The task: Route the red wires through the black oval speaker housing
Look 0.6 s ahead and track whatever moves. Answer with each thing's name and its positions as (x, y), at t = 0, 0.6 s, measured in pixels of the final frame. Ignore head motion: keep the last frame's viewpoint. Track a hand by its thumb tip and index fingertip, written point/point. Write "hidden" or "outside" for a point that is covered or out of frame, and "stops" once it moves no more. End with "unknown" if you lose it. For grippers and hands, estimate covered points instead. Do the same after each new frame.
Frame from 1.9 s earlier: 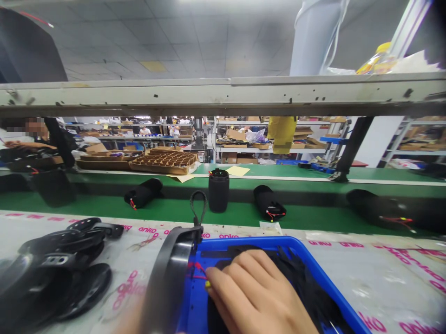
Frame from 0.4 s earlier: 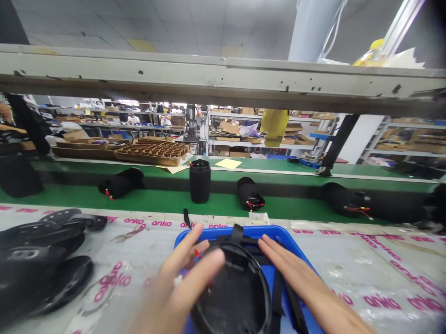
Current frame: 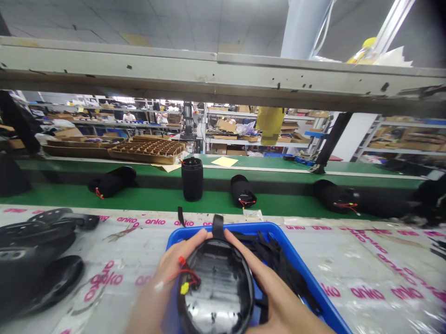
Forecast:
left hand: (191, 256)/(212, 234) (196, 260)/(218, 247)
right hand: (222, 300)/(223, 229) outside/(234, 239)

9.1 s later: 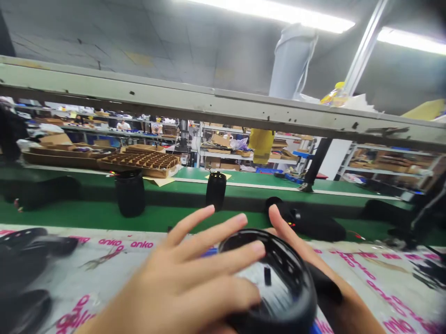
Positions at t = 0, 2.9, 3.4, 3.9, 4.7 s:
black oval speaker housing with strap and red wires: (268, 281) (162, 327) outside outside (207, 317)

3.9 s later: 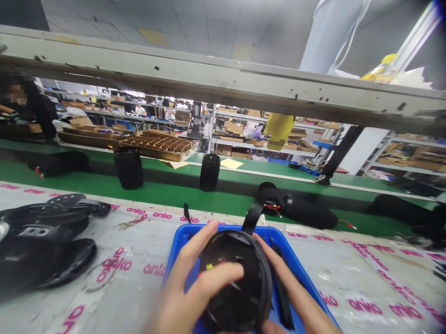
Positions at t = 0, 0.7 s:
black oval speaker housing with strap and red wires: (233, 281) (226, 270)
left hand: (244, 321)/(242, 261) (238, 302)/(224, 226)
right hand: (263, 310)/(260, 244) (235, 323)/(233, 222)

